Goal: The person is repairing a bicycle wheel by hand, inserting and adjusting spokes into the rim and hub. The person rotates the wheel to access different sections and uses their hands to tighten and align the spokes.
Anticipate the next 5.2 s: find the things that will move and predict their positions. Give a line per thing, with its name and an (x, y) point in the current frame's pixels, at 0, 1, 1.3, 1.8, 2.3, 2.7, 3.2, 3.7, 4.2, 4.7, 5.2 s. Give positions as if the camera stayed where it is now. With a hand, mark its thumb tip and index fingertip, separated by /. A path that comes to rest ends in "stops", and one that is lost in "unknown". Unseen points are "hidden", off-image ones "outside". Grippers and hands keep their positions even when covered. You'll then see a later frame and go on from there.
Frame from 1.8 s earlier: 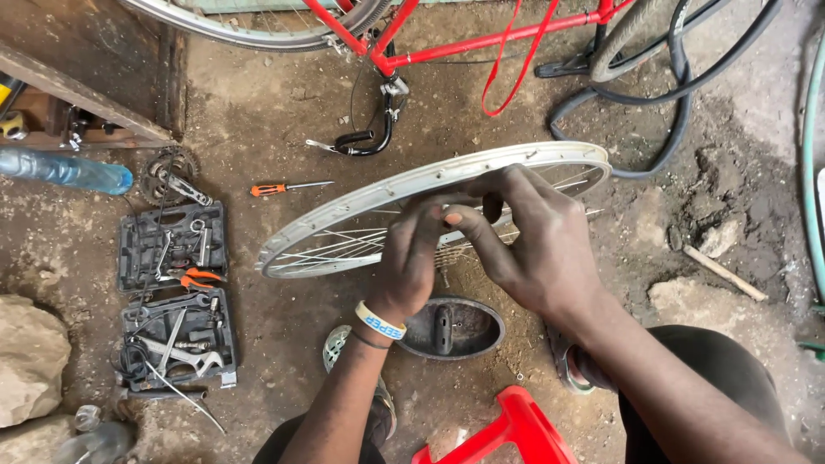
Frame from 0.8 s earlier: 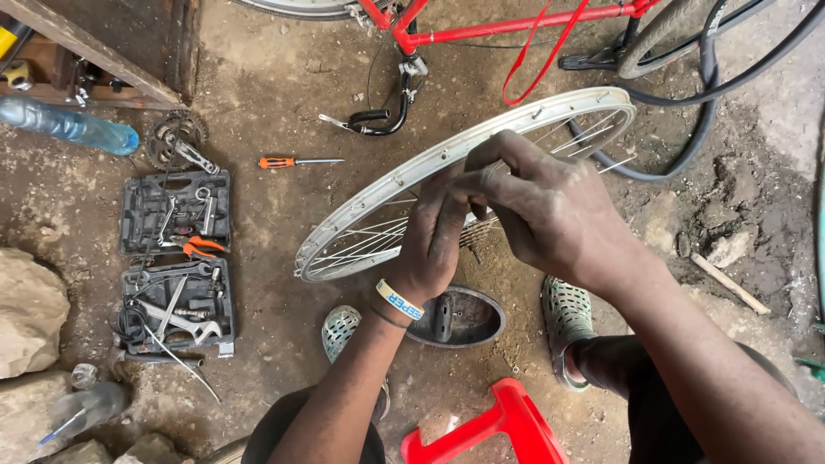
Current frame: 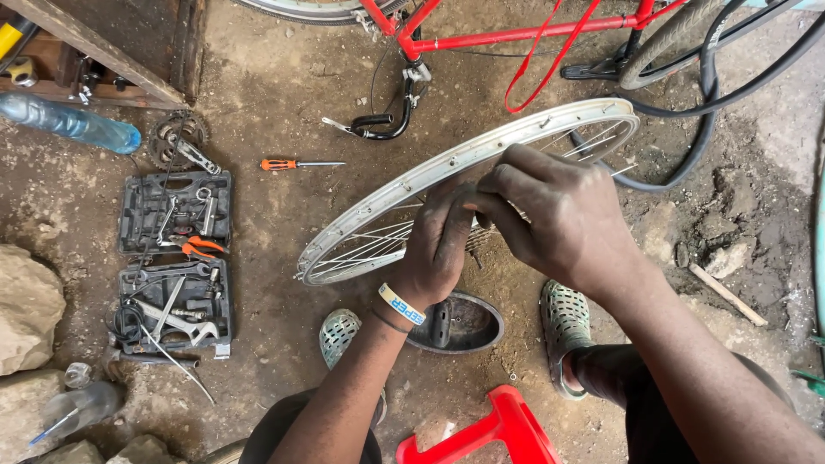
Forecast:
silver spoked bicycle wheel without tire: (464, 195) (483, 199) (493, 200) (477, 194) (451, 211) (446, 203) (451, 209) (427, 222) (409, 229) (406, 232) (404, 239)
left hand: (467, 201)/(494, 199) (476, 191)/(503, 194) (480, 198)/(501, 181) (485, 218)/(518, 207) (451, 230)/(477, 234) (471, 205)/(485, 223) (490, 199)/(507, 211) (483, 200)/(494, 230) (476, 203)/(484, 232) (470, 207)/(482, 231) (482, 202)/(499, 215)
right hand: (474, 194)/(480, 189) (551, 111)/(564, 130) (550, 122)/(556, 136) (593, 124)/(610, 143) (545, 130)/(560, 148) (541, 151)/(551, 162) (518, 189)/(514, 182) (508, 191)/(491, 181) (462, 189)/(514, 202) (464, 191)/(515, 201) (464, 195)/(495, 200)

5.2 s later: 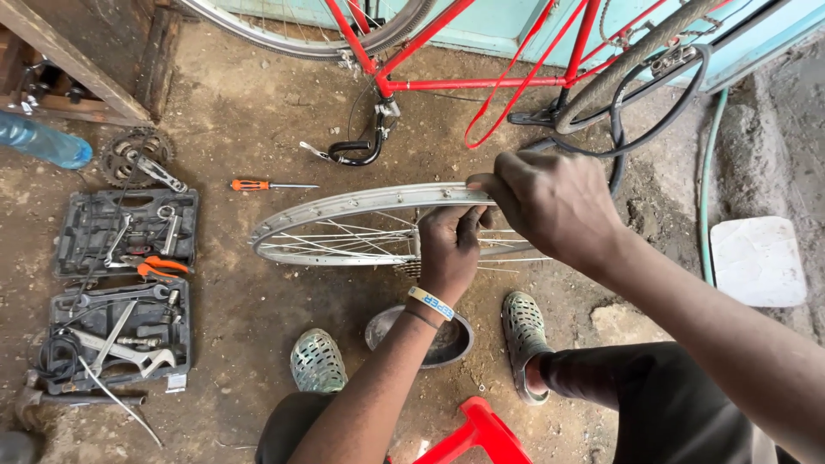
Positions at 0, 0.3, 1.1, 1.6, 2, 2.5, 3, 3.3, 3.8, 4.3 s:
silver spoked bicycle wheel without tire: (419, 227) (416, 226) (426, 224) (421, 225) (423, 222) (426, 224) (438, 219) (435, 216) (425, 209) (426, 197)
left hand: (481, 198)/(495, 209) (479, 200)/(494, 208) (474, 201)/(490, 207) (471, 199)/(488, 204) (471, 200)/(487, 202) (477, 205)/(493, 213) (468, 194)/(483, 197) (454, 183)/(469, 189) (429, 191)/(437, 194) (416, 182)/(406, 169)
right hand: (479, 184)/(502, 189) (476, 181)/(505, 190) (478, 186)/(504, 193) (478, 179)/(501, 191) (490, 185)/(495, 187) (477, 189)/(504, 194) (532, 205)/(548, 214) (469, 276)/(471, 243) (501, 245)/(501, 247) (506, 214)/(511, 214)

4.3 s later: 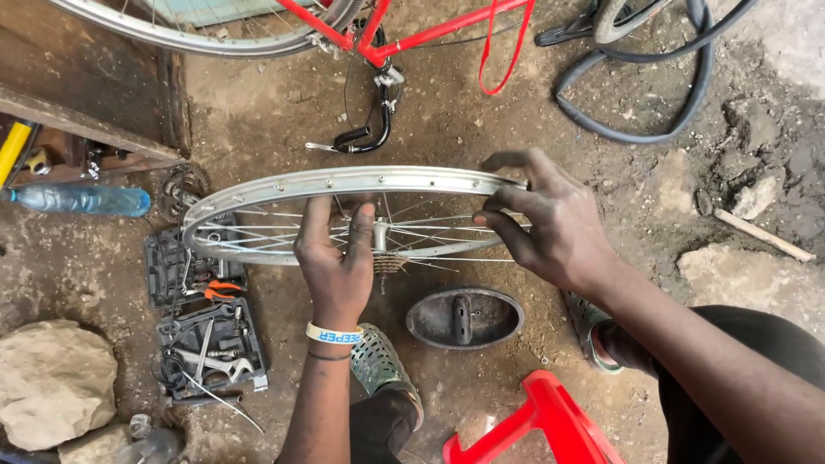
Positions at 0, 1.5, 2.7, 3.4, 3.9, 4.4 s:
silver spoked bicycle wheel without tire: (378, 218) (414, 208) (416, 244) (432, 247) (431, 244) (411, 233)
left hand: (363, 204)/(352, 188) (384, 219)/(397, 237) (422, 253)/(413, 240) (437, 248)/(429, 234) (420, 247)/(412, 233) (374, 228)/(371, 216)
right hand: (481, 215)/(489, 213) (492, 192)/(517, 165) (468, 276)/(465, 266) (486, 270)/(480, 258) (481, 279)/(471, 260) (494, 286)/(483, 272)

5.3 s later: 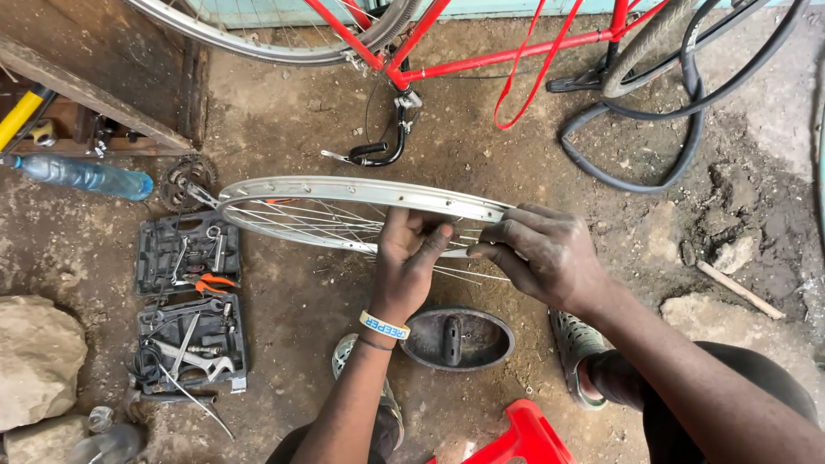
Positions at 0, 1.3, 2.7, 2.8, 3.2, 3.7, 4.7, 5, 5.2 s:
silver spoked bicycle wheel without tire: (393, 220) (387, 219) (387, 221) (390, 218) (391, 217) (397, 213) (402, 223) (409, 233) (406, 236)
left hand: (450, 227)/(440, 203) (471, 236)/(489, 239) (479, 236)/(493, 243) (478, 236)/(493, 244) (427, 219)/(447, 227) (441, 217)/(460, 217) (444, 214)/(458, 210) (452, 227)/(466, 221) (455, 231)/(472, 227)
right hand: (475, 244)/(483, 244) (483, 234)/(488, 218) (507, 200)/(509, 197) (511, 199)/(514, 196) (534, 178)/(537, 175) (541, 170)/(549, 168) (549, 167)/(555, 165) (555, 162)/(561, 162) (549, 164)/(554, 166)

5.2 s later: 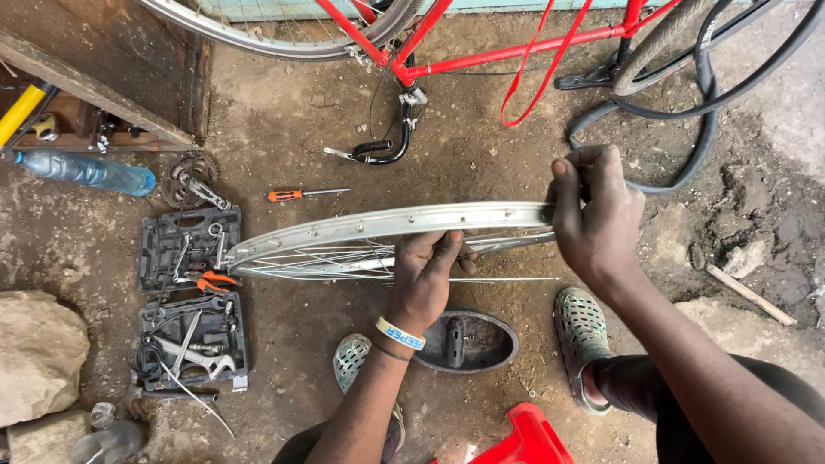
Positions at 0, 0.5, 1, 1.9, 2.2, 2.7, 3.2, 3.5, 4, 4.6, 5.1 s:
silver spoked bicycle wheel without tire: (406, 240) (414, 244) (415, 238) (421, 238) (401, 251) (384, 264) (382, 267) (382, 275) (368, 289) (374, 290) (377, 285)
left hand: (457, 235)/(475, 231) (488, 247)/(507, 242) (485, 241)/(505, 232) (492, 245)/(504, 233) (491, 241)/(502, 230) (489, 238)/(501, 234) (493, 240)/(503, 236) (500, 245)/(511, 239) (475, 257)/(488, 250) stops
right hand: (556, 167)/(561, 169) (520, 183)/(524, 182) (528, 180)/(533, 181) (521, 185)/(523, 186) (508, 220)/(498, 219) (490, 225)/(474, 229) (489, 230)/(482, 235) (476, 232)/(500, 237) (456, 252)/(479, 258) (439, 258)/(473, 264) (446, 262)/(472, 248)

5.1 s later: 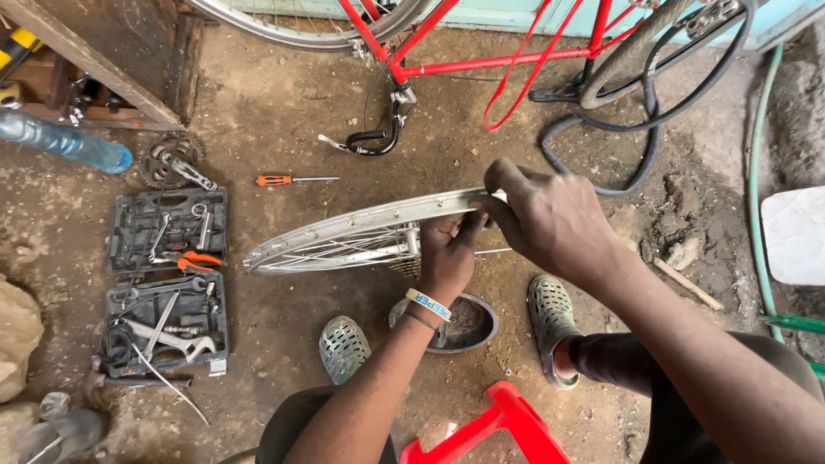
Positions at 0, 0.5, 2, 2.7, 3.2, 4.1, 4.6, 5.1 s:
silver spoked bicycle wheel without tire: (406, 232) (407, 235) (403, 233) (403, 231) (414, 223) (438, 189) (433, 188) (427, 191)
left hand: (487, 210)/(499, 211) (482, 211)/(492, 208) (487, 208)/(495, 204) (492, 217)/(491, 206) (494, 198)/(492, 198) (498, 170)/(483, 172) (510, 185)/(514, 186) (499, 191)/(522, 171)
right hand: (476, 204)/(497, 193) (467, 193)/(492, 196) (480, 191)/(498, 196) (615, 217)/(611, 199) (591, 155)/(569, 154) (550, 142)/(541, 150) (546, 136)/(539, 148) (534, 144)/(533, 154)

